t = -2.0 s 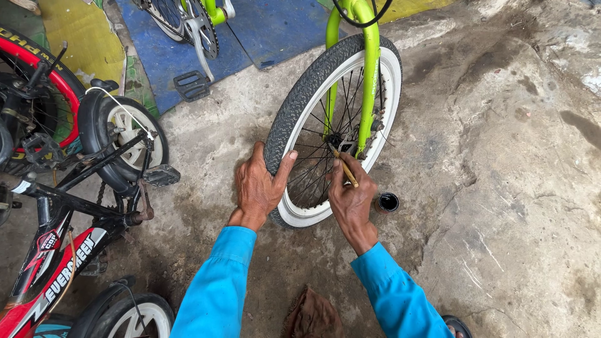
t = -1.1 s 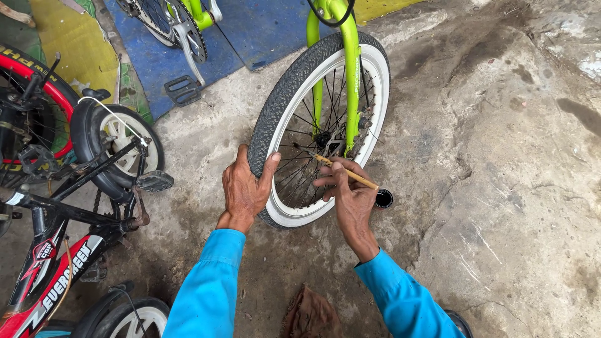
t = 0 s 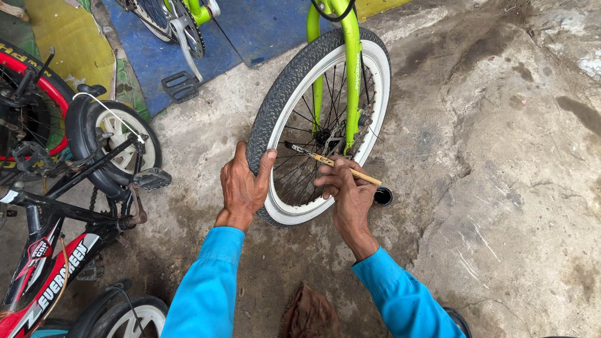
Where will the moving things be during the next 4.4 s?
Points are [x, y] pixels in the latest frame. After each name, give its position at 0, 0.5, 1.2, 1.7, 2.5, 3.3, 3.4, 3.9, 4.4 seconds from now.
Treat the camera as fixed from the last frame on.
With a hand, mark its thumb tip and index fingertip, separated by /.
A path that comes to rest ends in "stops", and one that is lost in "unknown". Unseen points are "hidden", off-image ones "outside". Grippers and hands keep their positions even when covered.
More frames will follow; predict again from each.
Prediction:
thin wooden paintbrush: [334, 164] [339, 163] [350, 160] [348, 159] [341, 156] [321, 194] [329, 192] [331, 184] [346, 184]
right hand: [344, 163]/[335, 160] [342, 160]/[336, 155] [344, 152]/[341, 153] [338, 153]/[336, 151] [330, 150]/[331, 149] [320, 194]/[317, 185] [326, 192]/[322, 184] [331, 185]/[329, 175] [343, 182]/[340, 172]

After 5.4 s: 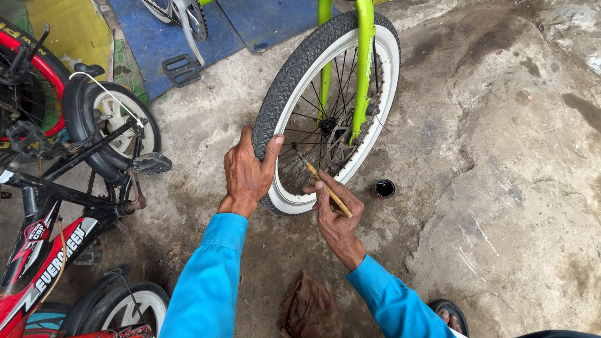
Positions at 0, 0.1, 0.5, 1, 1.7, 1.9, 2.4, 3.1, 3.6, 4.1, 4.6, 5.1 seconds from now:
thin wooden paintbrush: [322, 181] [327, 185] [334, 169] [337, 171] [346, 171] [346, 182] [336, 186] [322, 197] [319, 202] [316, 200] [321, 198] [327, 200]
right hand: [320, 185]/[319, 173] [327, 185]/[325, 175] [343, 169]/[334, 164] [347, 172]/[339, 166] [352, 171]/[346, 164] [343, 179]/[344, 167] [333, 191]/[335, 174] [321, 199]/[318, 185] [320, 204]/[314, 193] [312, 198]/[307, 189] [317, 193]/[311, 185] [324, 199]/[318, 190]

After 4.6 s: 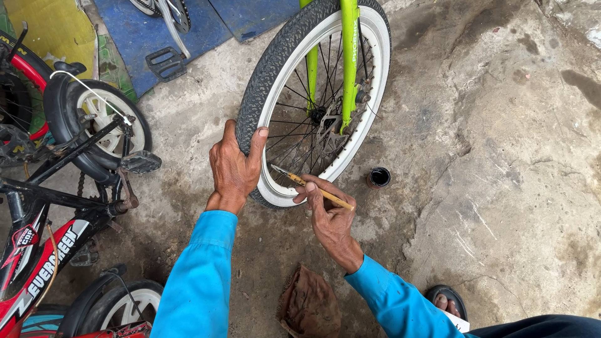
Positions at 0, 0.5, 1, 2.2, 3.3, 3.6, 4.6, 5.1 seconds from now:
thin wooden paintbrush: [314, 189] [320, 191] [325, 184] [301, 153] [369, 187] [418, 149] [398, 172] [403, 168]
left hand: [265, 130]/[243, 128] [259, 131]/[244, 134] [242, 134]/[230, 133] [232, 164]/[212, 147] [203, 161]/[202, 175] [191, 177]/[187, 181] [195, 127]/[191, 129] [261, 101]/[247, 85]
right hand: [309, 185]/[303, 176] [316, 190]/[310, 181] [324, 182]/[317, 174] [299, 153]/[293, 143] [370, 195]/[370, 200] [408, 153]/[405, 152] [387, 173]/[386, 169] [391, 169]/[391, 163]

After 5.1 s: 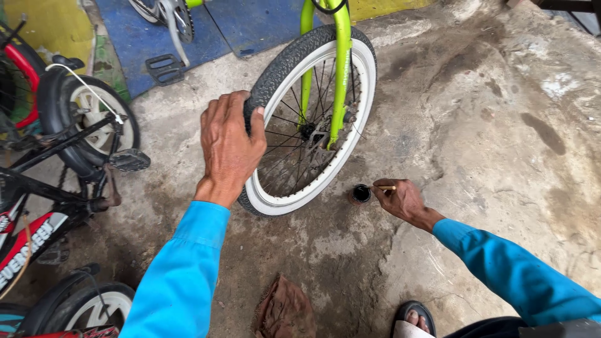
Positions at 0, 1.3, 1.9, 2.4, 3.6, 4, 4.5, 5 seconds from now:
thin wooden paintbrush: [381, 188] [308, 206] [297, 200] [298, 200] [308, 193] [307, 189] [313, 183] [313, 185]
right hand: [371, 188]/[371, 182] [299, 203]/[298, 198] [291, 201]/[289, 195] [291, 201]/[289, 194] [302, 192]/[301, 184] [302, 187]/[303, 179] [307, 183]/[310, 175] [305, 185]/[312, 170]

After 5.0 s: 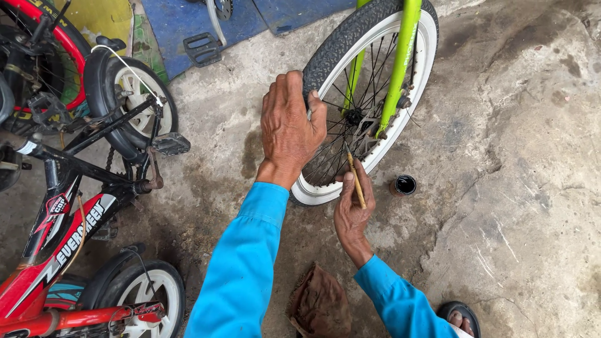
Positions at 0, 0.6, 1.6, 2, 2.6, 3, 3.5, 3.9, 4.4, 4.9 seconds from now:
thin wooden paintbrush: [355, 175] [350, 170] [348, 179] [343, 183] [347, 187] [345, 189] [336, 198] [359, 176] [349, 169] [347, 167]
right hand: [347, 174]/[355, 158] [343, 167]/[353, 152] [347, 181]/[346, 170] [342, 184]/[340, 173] [344, 190]/[341, 178] [343, 192]/[339, 181] [339, 198]/[332, 188] [352, 177]/[352, 165] [342, 172]/[349, 156] [340, 168]/[347, 152]

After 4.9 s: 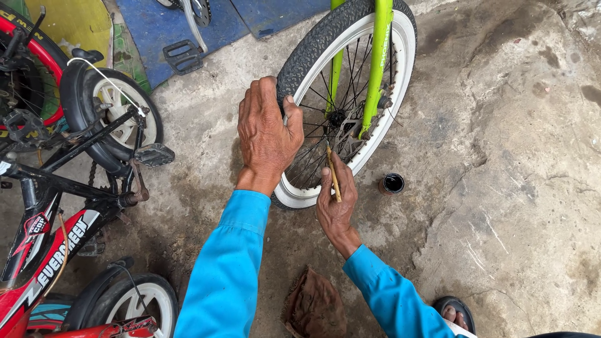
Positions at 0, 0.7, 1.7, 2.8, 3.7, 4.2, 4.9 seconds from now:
thin wooden paintbrush: [332, 169] [333, 179] [337, 189] [378, 205] [392, 97] [408, 89] [441, 121]
lime green bicycle with white-rimmed wheels: [337, 116] [338, 117] [337, 117] [342, 116] [334, 112] [352, 103] [348, 111]
left hand: [288, 102]/[277, 84] [287, 101]/[278, 85] [287, 101]/[277, 85] [286, 102]/[273, 84] [280, 194]/[263, 183] [293, 126]/[274, 125] [281, 134]/[257, 133]
right hand: [326, 171]/[333, 154] [328, 182]/[331, 167] [336, 190]/[332, 181] [383, 198]/[371, 194] [356, 87]/[365, 91] [374, 77]/[384, 81] [451, 79]/[419, 105]

